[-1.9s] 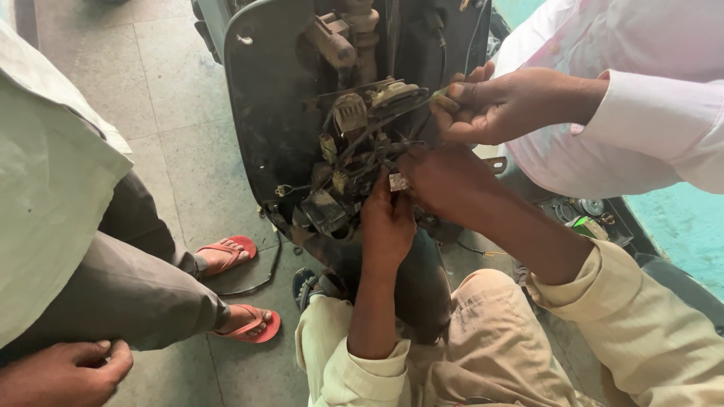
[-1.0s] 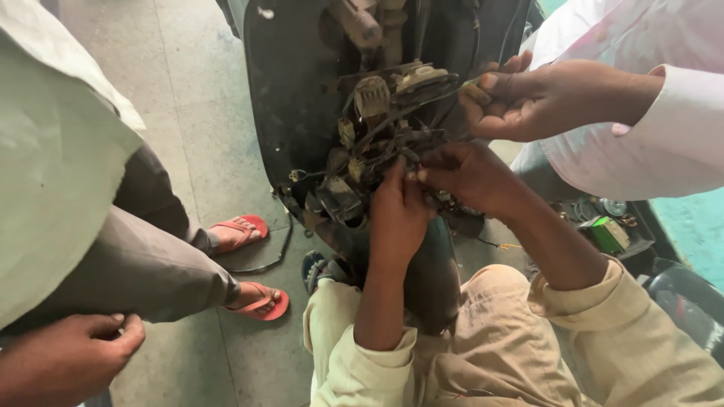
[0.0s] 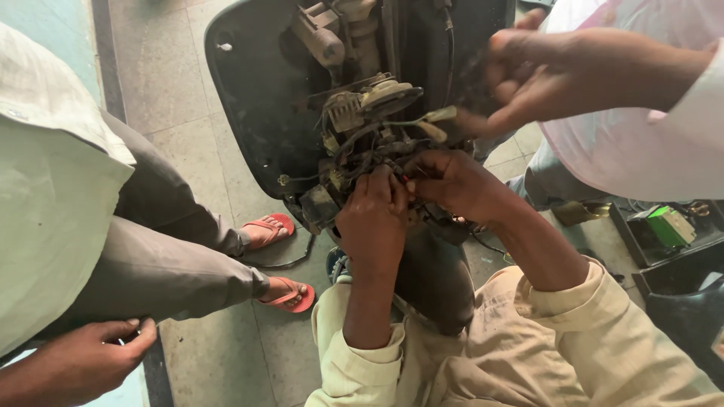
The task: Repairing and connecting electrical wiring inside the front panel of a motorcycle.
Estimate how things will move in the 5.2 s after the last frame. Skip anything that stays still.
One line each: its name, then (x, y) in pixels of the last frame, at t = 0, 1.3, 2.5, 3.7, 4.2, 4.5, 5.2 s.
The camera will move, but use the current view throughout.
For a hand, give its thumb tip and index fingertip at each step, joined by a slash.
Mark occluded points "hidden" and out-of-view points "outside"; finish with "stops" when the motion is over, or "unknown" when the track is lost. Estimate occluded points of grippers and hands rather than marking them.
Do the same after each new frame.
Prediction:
orange hacksaw blade: hidden hidden hidden (482, 171) (490, 184) (498, 174) hidden
left hand: (394, 178)/(388, 171) (401, 179)/(396, 183) (402, 181)/(384, 168) (399, 190)/(396, 194) (404, 192)/(388, 176) (409, 199)/(392, 165) (386, 179)/(382, 162)
right hand: (411, 189)/(403, 183) (414, 182)/(409, 153) (402, 179)/(391, 159) (407, 170)/(398, 150) (396, 163)/(401, 151) (403, 165)/(404, 157) (412, 155)/(409, 164)

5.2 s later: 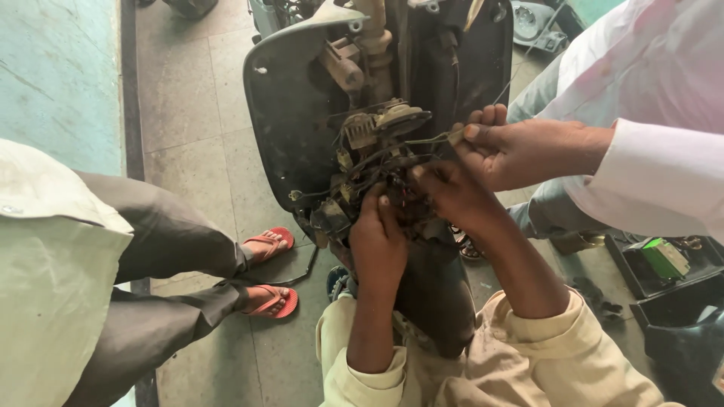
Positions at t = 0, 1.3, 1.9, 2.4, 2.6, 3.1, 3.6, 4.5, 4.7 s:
orange hacksaw blade: hidden hidden hidden hidden hidden hidden hidden (637, 328) (566, 300)
wiring harness with red wire and connectors: (391, 175) (395, 173) (386, 176) (387, 173) (386, 173) (384, 171) (374, 172) (385, 171) (380, 170)
left hand: (391, 199)/(387, 183) (412, 218)/(401, 195) (394, 199)/(381, 186) (392, 197)/(386, 185) (387, 200)/(383, 186) (389, 202)/(385, 185) (389, 202)/(388, 195) (395, 199)/(383, 184) (399, 202)/(384, 182)
right hand: (417, 178)/(413, 186) (416, 190)/(407, 180) (401, 203)/(393, 182) (401, 192)/(397, 181) (399, 195)/(399, 182) (407, 178)/(411, 186) (383, 184)/(401, 176) (509, 319)/(504, 296) (570, 320)/(579, 303)

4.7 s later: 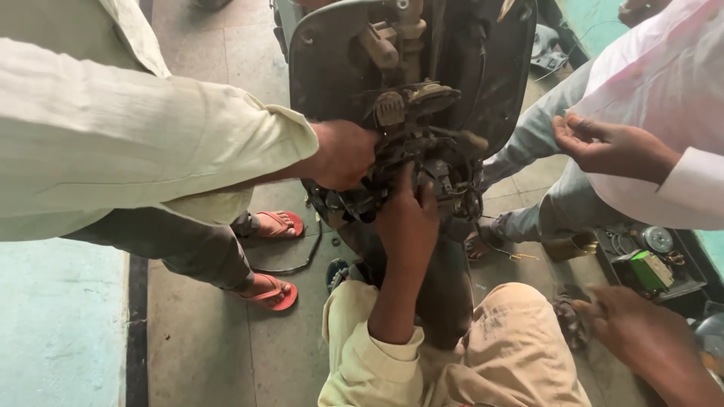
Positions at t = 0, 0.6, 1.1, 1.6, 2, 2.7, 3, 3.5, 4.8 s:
orange hacksaw blade: (575, 293) (544, 235) (512, 175) (512, 183) (512, 177) (511, 166) (507, 152) hidden (512, 187)
left hand: (428, 183)/(414, 163) (415, 187)/(410, 168) (415, 183)/(419, 173) (419, 183)/(423, 174) (417, 186)/(431, 178) (417, 189)/(419, 172) (419, 188)/(422, 171) (420, 172)/(433, 182) (422, 167)/(425, 183)
right hand: (578, 312)/(586, 296) (470, 215)/(474, 203) (441, 171)/(431, 149) (437, 158)/(438, 146) (426, 180)/(421, 159) (429, 164)/(425, 154) (436, 169)/(428, 151) (432, 168)/(427, 154) (444, 131)/(456, 93)

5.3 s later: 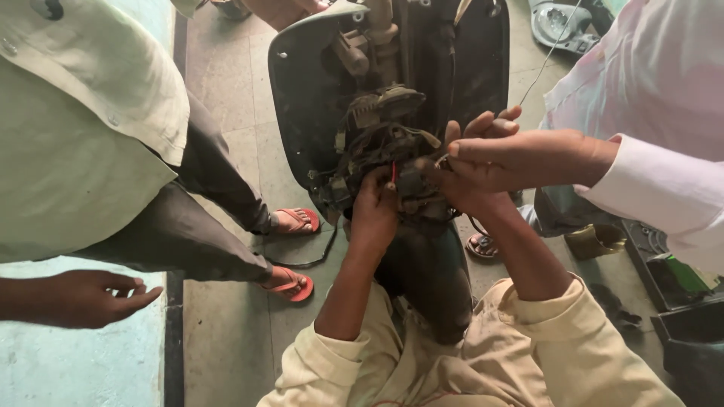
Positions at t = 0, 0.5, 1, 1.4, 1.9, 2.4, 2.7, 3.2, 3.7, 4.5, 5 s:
wiring harness with red wire and connectors: (389, 153) (360, 162) (373, 156) (383, 151) (382, 154) (382, 159) (380, 156) (379, 156) (352, 151) hidden hidden
left hand: (390, 186)/(395, 174) (388, 188)/(399, 171) (368, 176)/(400, 170) (390, 182)/(400, 176) (389, 174)/(395, 177) (390, 173)/(395, 177) (381, 182)/(377, 182) (377, 175)/(381, 184) (393, 159)/(392, 175) (398, 173)/(372, 136) (352, 302)/(342, 308)
right hand: (427, 159)/(455, 126) (432, 115)/(413, 113) (419, 151)/(430, 133) (400, 183)/(403, 184) (405, 189)/(405, 187) (413, 190)/(414, 187) (415, 187)/(415, 179) (409, 193)/(406, 179) (394, 160)/(394, 160) (317, 172)/(320, 168) (366, 227)/(367, 226)

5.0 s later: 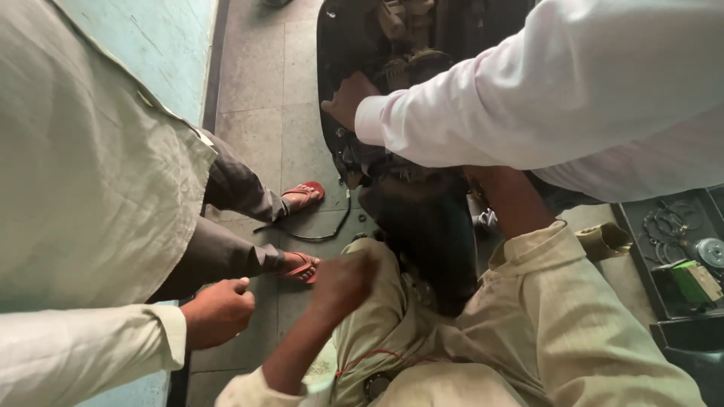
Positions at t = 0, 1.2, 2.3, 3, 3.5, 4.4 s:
orange hacksaw blade: hidden (486, 191) (509, 162) hidden hidden hidden
left hand: (373, 261)/(364, 266) (427, 150)/(429, 137) (423, 139)/(423, 138) (426, 135)/(424, 136) (430, 149)/(431, 125) (424, 148)/(421, 142)
right hand: (392, 195)/(393, 195) (442, 145)/(439, 149) (431, 145)/(433, 130) (434, 137)/(438, 129) (442, 138)/(439, 132) (443, 141)/(445, 135)

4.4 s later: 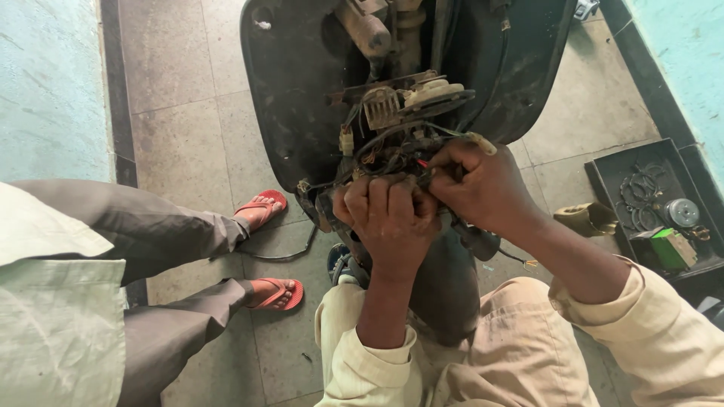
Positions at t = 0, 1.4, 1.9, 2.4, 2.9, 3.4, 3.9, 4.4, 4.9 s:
orange hacksaw blade: hidden hidden (524, 199) (521, 211) (519, 205) (519, 205) (515, 192) (518, 192) (547, 165)
left hand: (414, 189)/(411, 186) (406, 186)/(405, 172) (412, 185)/(409, 176) (412, 181)/(409, 179) (412, 188)/(412, 178) (415, 181)/(412, 170) (420, 180)/(410, 191) (415, 190)/(412, 183) (416, 188)/(410, 176)
right hand: (437, 175)/(438, 164) (428, 176)/(432, 165) (428, 188)/(422, 169) (420, 193)/(427, 172) (426, 187)/(427, 174) (429, 183)/(432, 169) (424, 187)/(428, 180) (432, 182)/(432, 169) (439, 195)/(420, 172)

